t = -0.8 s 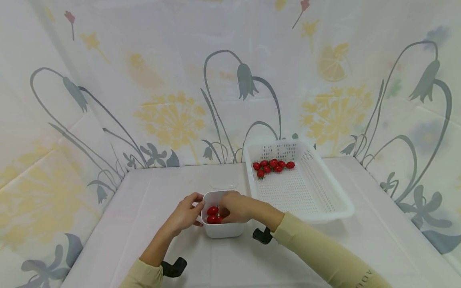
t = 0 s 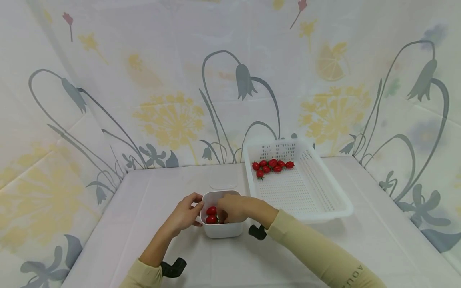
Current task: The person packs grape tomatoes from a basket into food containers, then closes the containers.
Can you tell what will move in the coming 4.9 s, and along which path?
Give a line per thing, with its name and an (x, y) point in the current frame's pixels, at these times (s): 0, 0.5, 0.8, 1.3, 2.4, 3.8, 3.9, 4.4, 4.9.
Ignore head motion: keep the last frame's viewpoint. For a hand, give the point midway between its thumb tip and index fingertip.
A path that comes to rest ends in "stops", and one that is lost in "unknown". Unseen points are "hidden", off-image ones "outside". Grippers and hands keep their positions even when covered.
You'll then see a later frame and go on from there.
right hand: (224, 223) (226, 219) (228, 217) (240, 209) (276, 172) (279, 161) (278, 161) (276, 162) (271, 164)

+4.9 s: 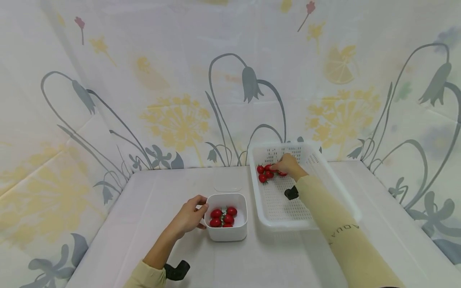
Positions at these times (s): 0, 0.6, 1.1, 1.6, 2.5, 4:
red grape tomato: (272, 169) (269, 174) (270, 173) (271, 176) (274, 183) (234, 208)
right hand: (276, 168) (274, 171) (275, 170) (273, 173) (276, 181) (237, 206)

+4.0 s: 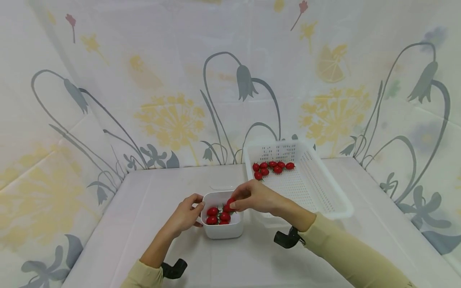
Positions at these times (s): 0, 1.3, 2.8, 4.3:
red grape tomato: (230, 206) (217, 208) (223, 214) (223, 214)
right hand: (233, 203) (216, 208) (227, 201) (267, 178)

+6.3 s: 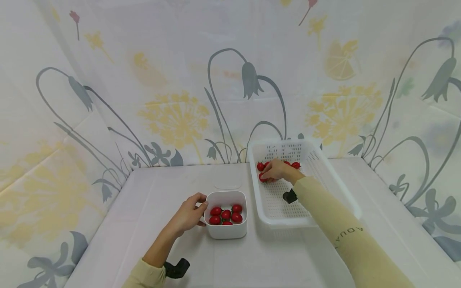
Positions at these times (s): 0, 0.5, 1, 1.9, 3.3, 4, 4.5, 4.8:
red grape tomato: (263, 177) (263, 177) (263, 180) (264, 185) (242, 198) (225, 207) stops
right hand: (264, 178) (264, 178) (264, 181) (265, 186) (243, 199) (226, 209) (223, 213) (224, 217)

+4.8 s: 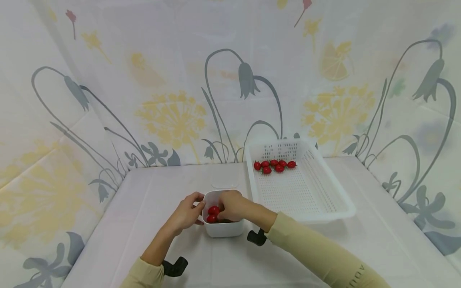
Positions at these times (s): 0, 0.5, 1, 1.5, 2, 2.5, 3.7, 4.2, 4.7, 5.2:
right hand: (221, 215) (220, 217) (222, 215) (231, 212) (241, 205) (250, 198) (276, 184) (282, 176) (287, 173) (289, 170)

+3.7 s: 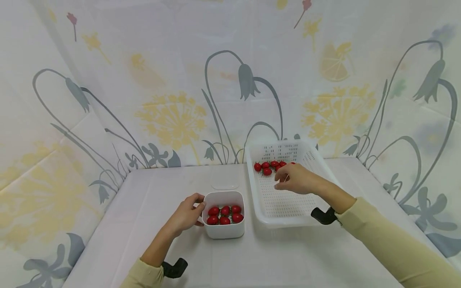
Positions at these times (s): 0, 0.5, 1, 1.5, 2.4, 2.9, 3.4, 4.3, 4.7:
right hand: (277, 185) (283, 178) (287, 174) (290, 171) (291, 168) (289, 168) (285, 167) (282, 169) (280, 171)

